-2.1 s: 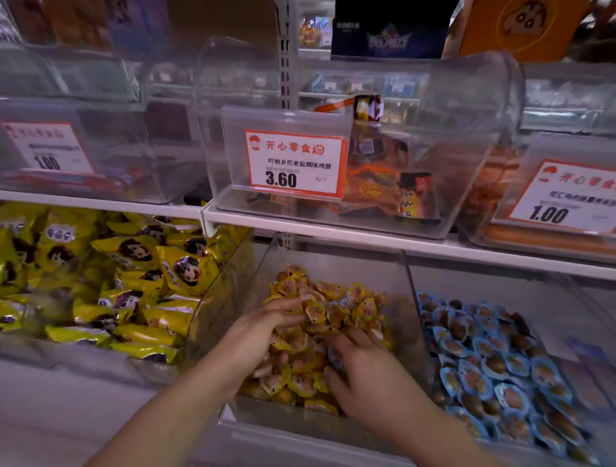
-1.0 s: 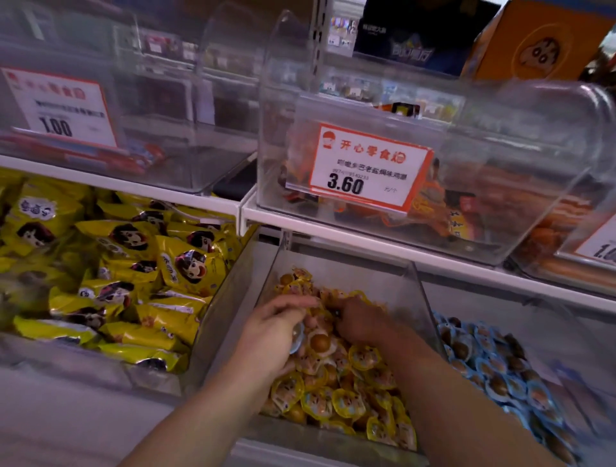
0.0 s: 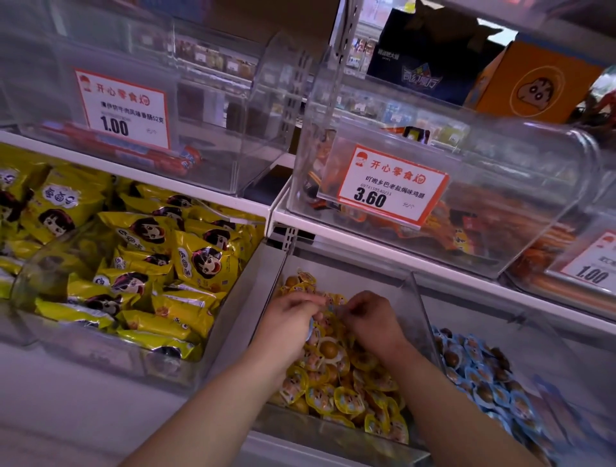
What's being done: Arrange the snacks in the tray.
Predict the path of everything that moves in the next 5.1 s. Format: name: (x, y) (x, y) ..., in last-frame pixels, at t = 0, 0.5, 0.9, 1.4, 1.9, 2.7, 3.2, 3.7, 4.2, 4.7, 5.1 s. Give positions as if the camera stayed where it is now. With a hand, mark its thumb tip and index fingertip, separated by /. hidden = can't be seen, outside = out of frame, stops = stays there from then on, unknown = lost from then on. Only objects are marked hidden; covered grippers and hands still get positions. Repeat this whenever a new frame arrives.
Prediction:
blue-wrapped egg snack: (312, 329) (364, 327) (448, 349) hidden hidden hidden hidden hidden hidden hidden hidden
blue-wrapped egg snack: hidden hidden hidden hidden hidden hidden (349, 312) (349, 312) (349, 312) (361, 327) (403, 323)
left hand: (310, 304)/(328, 301) (375, 324)/(388, 304) (443, 333)/(446, 306) (380, 341)/(384, 342) (336, 392)/(328, 351) (357, 367)/(300, 291) (357, 340)/(338, 299) (304, 347)/(319, 317) (312, 342)/(328, 308) (325, 331)/(337, 313) (385, 336)/(389, 291)
right hand: (339, 312)/(347, 312) (372, 320)/(341, 314) (439, 323)/(427, 328) (557, 353)/(537, 342) (337, 305)/(341, 308) (326, 280)/(313, 296) (358, 285)/(342, 300) (355, 349)/(353, 343) (321, 351)/(316, 330) (348, 337)/(335, 319) (370, 313)/(362, 304)

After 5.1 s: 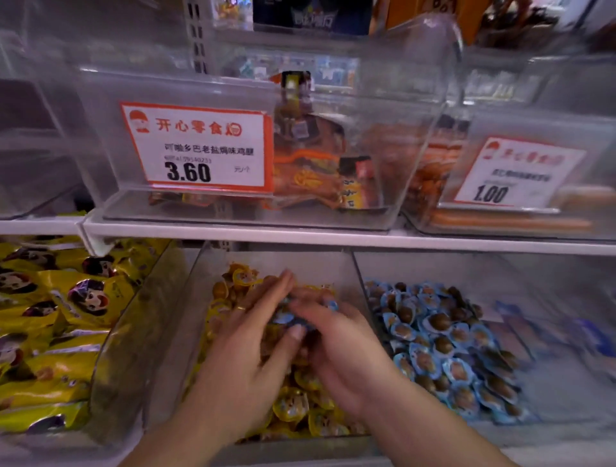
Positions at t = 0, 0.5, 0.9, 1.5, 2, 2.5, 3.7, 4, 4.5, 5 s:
left hand: (303, 326)/(298, 273) (323, 358)/(323, 330) (251, 351)/(269, 338) (160, 357)/(176, 322) (159, 351)/(184, 332) (258, 329)/(249, 307) (179, 328)/(173, 321) (181, 322)/(176, 318) (178, 318)/(175, 311) (179, 324)/(178, 316)
right hand: (288, 303)/(281, 293) (465, 293)/(459, 294) (423, 291)/(402, 282) (232, 323)/(260, 289) (264, 328)/(265, 329) (267, 331)/(262, 340) (228, 345)/(238, 350) (261, 343)/(265, 326) (269, 362)/(244, 347) (264, 351)/(266, 337)

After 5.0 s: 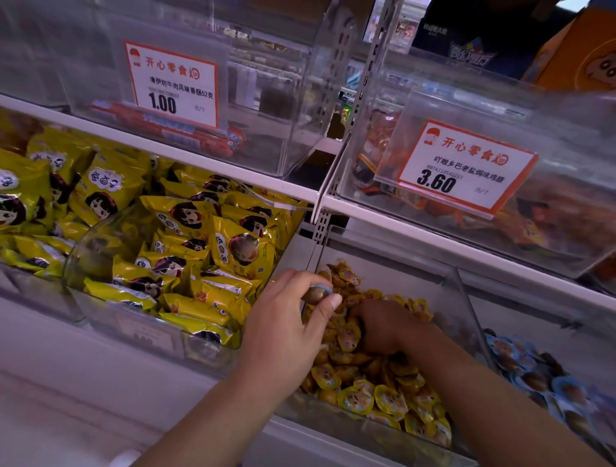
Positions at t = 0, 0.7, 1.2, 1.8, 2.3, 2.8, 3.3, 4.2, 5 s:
blue-wrapped egg snack: (318, 293) (353, 321) (345, 339) (356, 321) (367, 303) (423, 369) hidden hidden hidden
left hand: (337, 294)/(331, 287) (379, 317)/(373, 308) (360, 347)/(364, 336) (367, 342)/(358, 334) (373, 308)/(371, 313) (450, 378)/(438, 301) (408, 366)/(418, 361) (344, 375)/(334, 359) (371, 375)/(346, 345)
right hand: (350, 344)/(351, 332) (378, 308)/(383, 308) (400, 335)/(399, 337) (383, 369)/(375, 337) (412, 320)/(405, 311) (410, 342)/(385, 324) (574, 377)/(560, 371) (401, 392)/(391, 390) (381, 331)/(371, 332)

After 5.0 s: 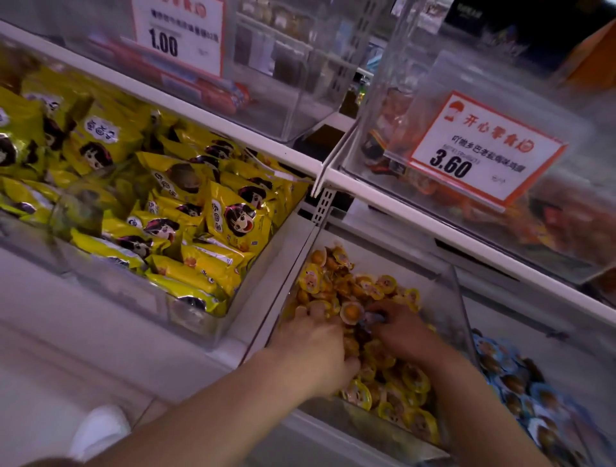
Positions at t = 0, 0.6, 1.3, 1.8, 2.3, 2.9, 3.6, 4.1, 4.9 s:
blue-wrapped egg snack: (373, 318) (395, 310) (314, 252) (313, 251) (320, 256) (440, 333) hidden hidden hidden
left hand: (354, 359)/(332, 327) (396, 356)/(397, 292) (328, 262)/(323, 241) (325, 255)/(321, 239) (329, 260)/(331, 243) (445, 351)/(443, 309) (373, 287)/(385, 282) (311, 269)/(318, 243) (375, 416)/(361, 373)
right hand: (369, 318)/(359, 318) (387, 317)/(391, 311) (309, 269)/(317, 265) (353, 316)/(341, 306) (335, 311)/(337, 304) (434, 310)/(413, 303) (453, 312)/(435, 297) (314, 257)/(311, 274) (362, 299)/(360, 312)

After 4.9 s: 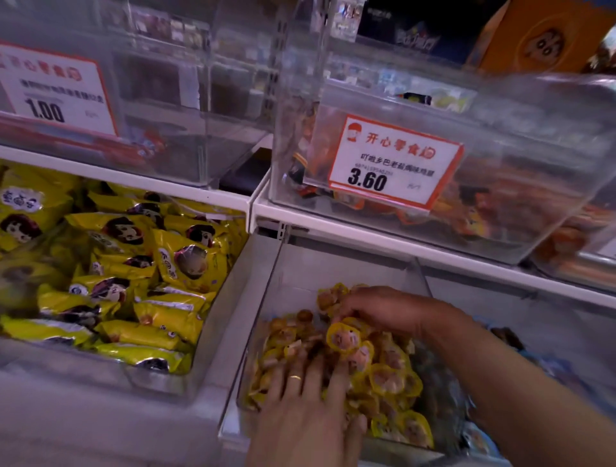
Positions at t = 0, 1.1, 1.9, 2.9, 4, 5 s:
blue-wrapped egg snack: hidden (344, 371) (239, 303) (242, 304) (250, 304) (509, 324)
left hand: (364, 438)/(345, 392) (352, 373)/(346, 355) (252, 294)/(254, 287) (256, 294)/(260, 286) (266, 297)/(269, 288) (426, 404)/(432, 353)
right hand: (334, 314)/(335, 328) (342, 313)/(319, 305) (313, 299)/(308, 295) (277, 318)/(289, 321) (276, 319)/(284, 311) (490, 327)/(483, 349)

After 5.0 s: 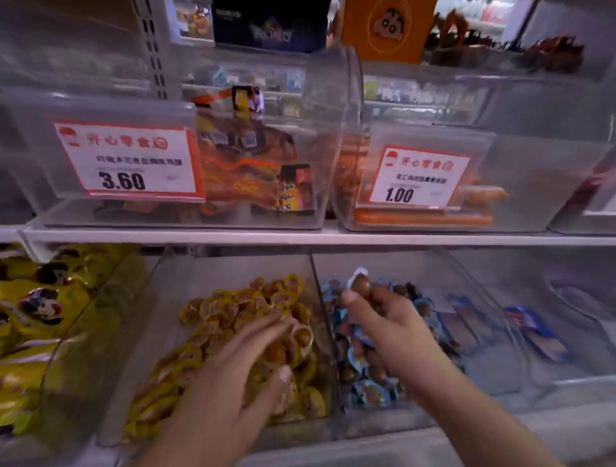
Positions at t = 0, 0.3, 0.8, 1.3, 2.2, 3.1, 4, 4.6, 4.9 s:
blue-wrapped egg snack: hidden hidden hidden hidden hidden hidden (152, 325) (97, 334) (98, 337)
left hand: (283, 382)/(291, 331) (270, 404)/(259, 338) (261, 336)/(262, 289) (262, 425)/(282, 367) (226, 379)/(239, 348) (213, 391)/(216, 354) (165, 315)/(177, 303) (109, 315)/(124, 308) (112, 320)/(126, 310)
right hand: (343, 291)/(342, 314) (364, 308)/(366, 288) (302, 325)/(299, 289) (307, 326)/(298, 297) (311, 331)/(295, 304) (242, 385)/(238, 370) (202, 296)/(192, 296) (239, 369)/(253, 369) (209, 365)/(209, 358)

